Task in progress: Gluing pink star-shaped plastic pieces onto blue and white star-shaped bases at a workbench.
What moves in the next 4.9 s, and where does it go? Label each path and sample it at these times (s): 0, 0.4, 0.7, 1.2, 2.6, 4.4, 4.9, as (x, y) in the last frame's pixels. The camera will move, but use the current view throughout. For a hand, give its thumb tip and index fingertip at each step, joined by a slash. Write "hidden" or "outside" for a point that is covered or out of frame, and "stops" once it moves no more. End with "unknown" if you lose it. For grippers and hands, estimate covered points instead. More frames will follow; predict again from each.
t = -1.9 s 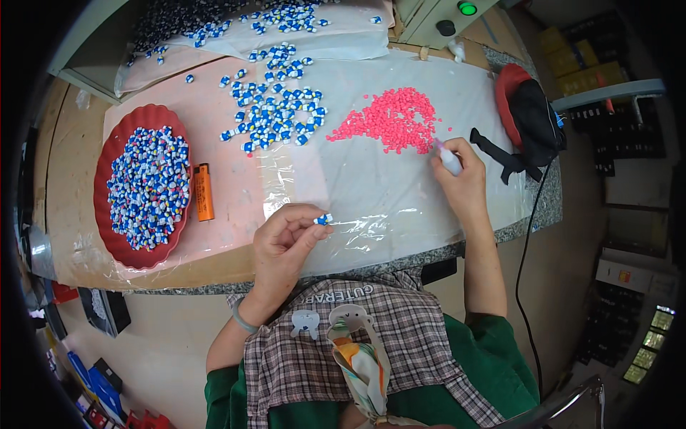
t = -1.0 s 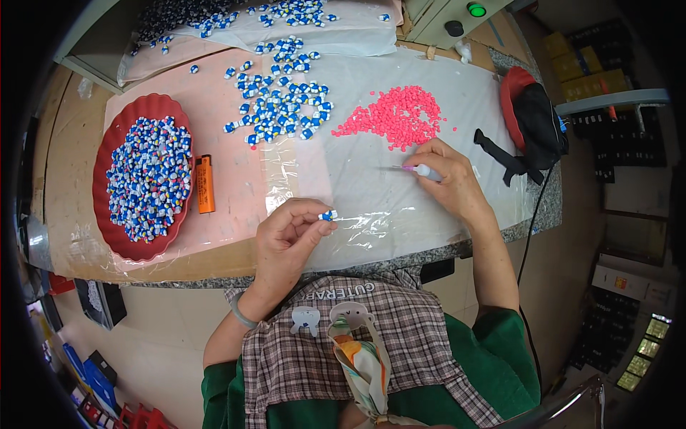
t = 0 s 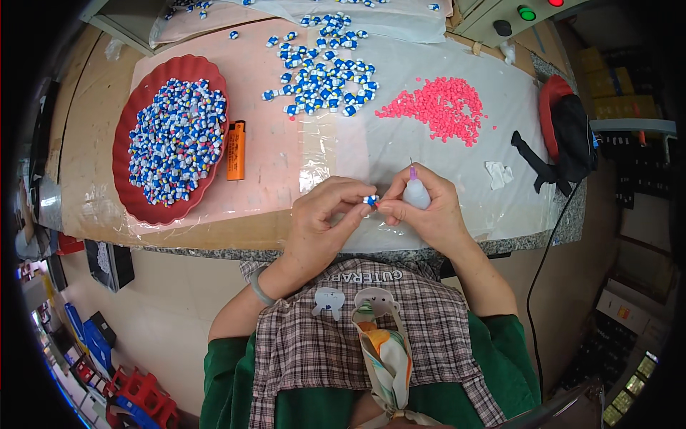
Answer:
glue bottle with purple nozzle: (416, 192) (414, 194) (414, 200) (415, 194) (414, 188) (427, 175) (348, 129)
blue and white plastic base: (371, 199) (373, 204) (375, 209) (380, 218) (276, 133) (319, 202) (303, 211)
blue and white plastic base: hidden hidden hidden hidden hidden (349, 188) (332, 195)
left hand: (364, 208)/(371, 190) (368, 212)/(371, 199) (370, 214)/(376, 202) (373, 223)/(377, 210) (304, 122)/(306, 114) (347, 199)/(346, 182) (327, 206)/(326, 187)
right hand: (382, 206)/(393, 194) (380, 205)/(391, 197) (381, 207)/(393, 196) (383, 221)/(397, 197) (388, 200)/(392, 186) (424, 175)/(431, 141) (339, 140)/(335, 116)

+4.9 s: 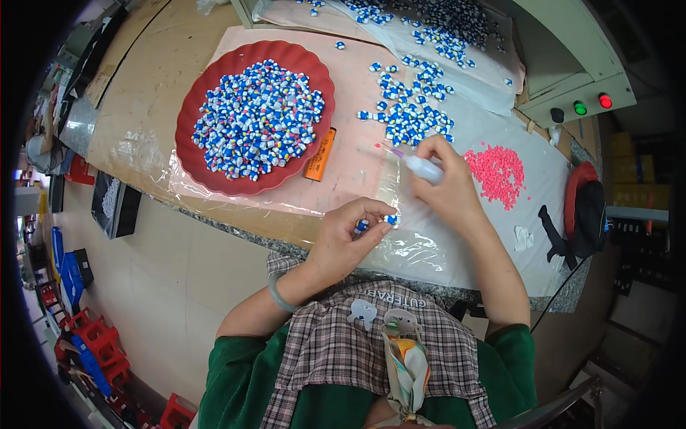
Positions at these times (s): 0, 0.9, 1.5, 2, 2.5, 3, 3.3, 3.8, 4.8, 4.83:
glue bottle with purple nozzle: (422, 168) (435, 166) (456, 224) (440, 229) (459, 219) (475, 223) (482, 221) (491, 233) (485, 245) (485, 245)
blue and white plastic base: (362, 226) (365, 227) (384, 231) (388, 228) (392, 224) (394, 226) (395, 227) (397, 229) stops
blue and white plastic base: (392, 220) (393, 222) (413, 227) (415, 233) (411, 208) (409, 214) (408, 218) (406, 224) (409, 229) (409, 229)
blue and white plastic base: hidden hidden hidden hidden hidden hidden (425, 187) (425, 226) (428, 231) (428, 231)
small pink plastic piece: (377, 145) (409, 194) (429, 230) hidden hidden hidden hidden hidden hidden hidden
left hand: (385, 228)/(389, 212) (387, 232)/(393, 218) (406, 235)/(414, 221) (410, 237)/(420, 225) (408, 207)/(414, 199) (421, 159)/(426, 150) (418, 184)/(420, 184) (420, 230)/(429, 219) (423, 238)/(428, 225) (423, 238)/(429, 225)
right hand: (411, 175)/(415, 154) (410, 174)/(410, 174) (430, 233)/(431, 225) (421, 237)/(426, 217) (436, 228)/(442, 207) (456, 223)/(459, 219) (482, 224)/(479, 210) (493, 229)/(497, 208) (477, 248)/(494, 221) (477, 248)/(493, 220)

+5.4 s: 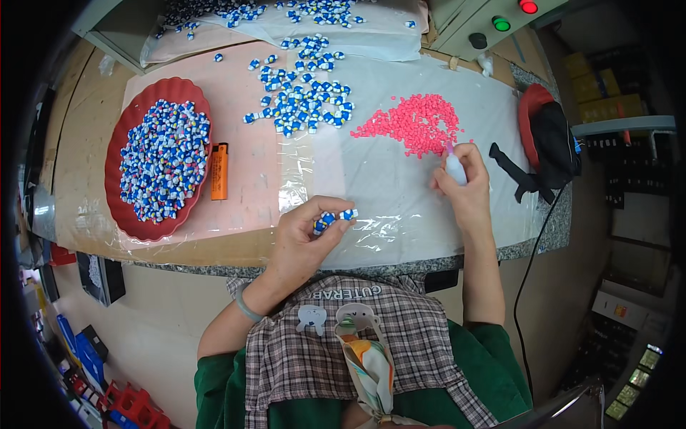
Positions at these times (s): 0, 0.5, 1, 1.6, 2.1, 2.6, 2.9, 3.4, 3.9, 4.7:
glue bottle with purple nozzle: (456, 168) (430, 160) (411, 198) (395, 209) (393, 206) (395, 200) (403, 191) (399, 195) (401, 195) (427, 195)
blue and white plastic base: (328, 218) (328, 218) (331, 218) (340, 227) (338, 221) (342, 225) (312, 216) hidden hidden hidden
blue and white plastic base: (348, 214) (349, 215) (353, 215) (356, 220) (355, 217) (358, 221) (323, 195) (310, 195) (296, 195) (323, 205)
blue and white plastic base: hidden hidden hidden hidden hidden hidden hidden hidden (315, 171) (348, 202)
left hand: (342, 224)/(348, 209) (348, 224)/(350, 208) (348, 224)/(352, 206) (350, 231)/(359, 212) (350, 226)/(358, 208) (358, 227)/(364, 210) (319, 192)/(327, 187) (293, 138)/(283, 125) (302, 168)/(318, 164) (345, 209)/(351, 194)
right hand: (437, 168)/(445, 154) (425, 156)/(430, 150) (382, 209)/(387, 201) (365, 223)/(374, 212) (363, 220)/(372, 204) (365, 224)/(376, 204) (381, 206)/(383, 196) (375, 208)/(378, 206) (401, 192)/(392, 179) (430, 196)/(434, 156)

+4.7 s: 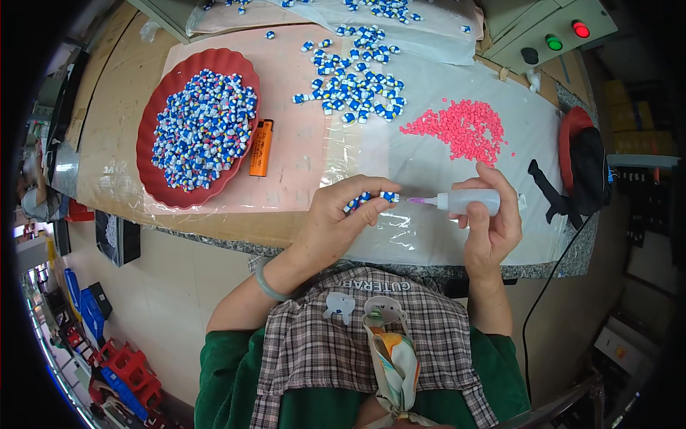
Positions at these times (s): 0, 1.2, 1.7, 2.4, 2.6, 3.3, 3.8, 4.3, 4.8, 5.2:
glue bottle with purple nozzle: (469, 201) (484, 195) (487, 181) (463, 172) (458, 171) (434, 209) (427, 208) (448, 200) (450, 206) (453, 197)
blue and white plastic base: (364, 196) (361, 197) (365, 202) (367, 205) (367, 204) (373, 209) hidden hidden hidden hidden
blue and white plastic base: (390, 196) (387, 197) (390, 204) (391, 205) (392, 205) (395, 207) (395, 213) hidden hidden hidden
left hand: (386, 203)/(393, 189) (383, 207)/(389, 191) (386, 211)/(391, 198) (388, 214)/(393, 199) (388, 214)/(393, 200) (392, 215)/(400, 199) (392, 220)/(401, 205) (231, 130)/(233, 114) (348, 128)/(357, 114) (365, 171)/(375, 161)
right hand: (474, 203)/(481, 164) (486, 193)/(493, 166) (473, 177)/(480, 167) (454, 171)/(458, 162) (453, 172)/(457, 161) (409, 213)/(418, 198) (404, 217)/(412, 197) (422, 199)/(431, 185) (424, 206)/(433, 197) (450, 201)/(453, 181)

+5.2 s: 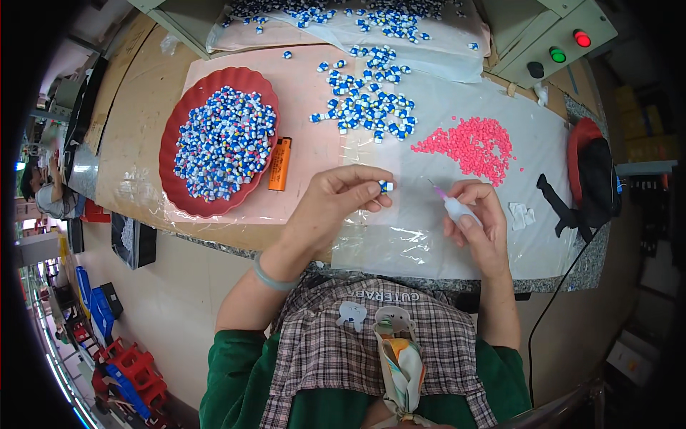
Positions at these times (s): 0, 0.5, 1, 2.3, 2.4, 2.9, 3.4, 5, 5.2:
glue bottle with purple nozzle: (461, 212) (474, 219) (466, 227) (513, 186) (512, 184) (491, 171) (487, 213) (451, 228) (451, 228)
blue and white plastic base: (386, 187) (404, 217) (404, 217) (402, 224) (402, 224) (404, 227) (403, 228) (409, 227) (409, 227)
left hand: (377, 187)/(387, 178) (398, 226)/(403, 210) (396, 221)/(403, 209) (396, 228)/(404, 216) (396, 228)/(404, 216) (396, 232)/(406, 221) (396, 232)/(406, 220) (402, 233)/(412, 220) (405, 234)/(410, 219)
right hand: (458, 217)/(461, 197) (472, 219)/(482, 187) (463, 229)/(479, 193) (505, 182)/(511, 173) (507, 184)/(511, 169) (485, 172)/(482, 152) (474, 208)/(479, 199) (425, 232)/(435, 223) (421, 232)/(432, 222)

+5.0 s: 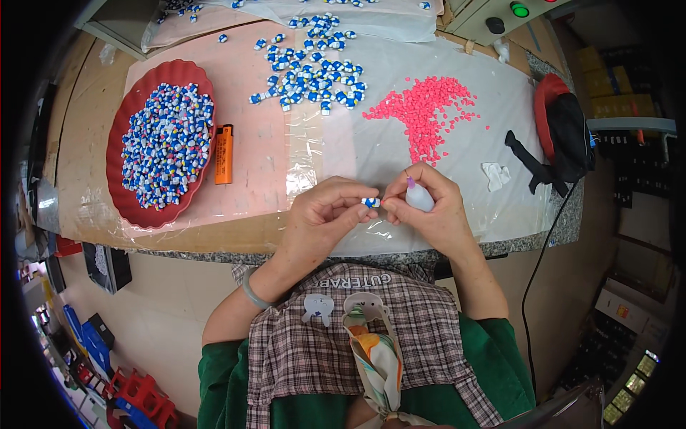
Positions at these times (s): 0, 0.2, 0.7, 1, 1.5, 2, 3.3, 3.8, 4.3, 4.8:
glue bottle with purple nozzle: (418, 196) (417, 196) (406, 201) (411, 191) (430, 191) (445, 181) (443, 203) (449, 198) (463, 183) (435, 181)
blue and white plastic base: (371, 202) (371, 201) (372, 205) (364, 188) (326, 111) (314, 129) (343, 204) stops
left hand: (364, 209)/(373, 194) (368, 210)/(372, 192) (364, 213)/(372, 197) (356, 190)/(365, 178) (326, 116)/(329, 108) (315, 133)/(323, 125) (367, 208)/(373, 190) (365, 204)/(371, 188) stops
right hand: (389, 204)/(399, 194) (385, 205)/(396, 193) (379, 206)/(388, 190) (379, 194)/(389, 177) (400, 188)/(408, 178) (416, 181)/(422, 170) (430, 208)/(449, 167) (435, 200)/(451, 165) (445, 178)/(457, 166) (425, 176)/(433, 169)

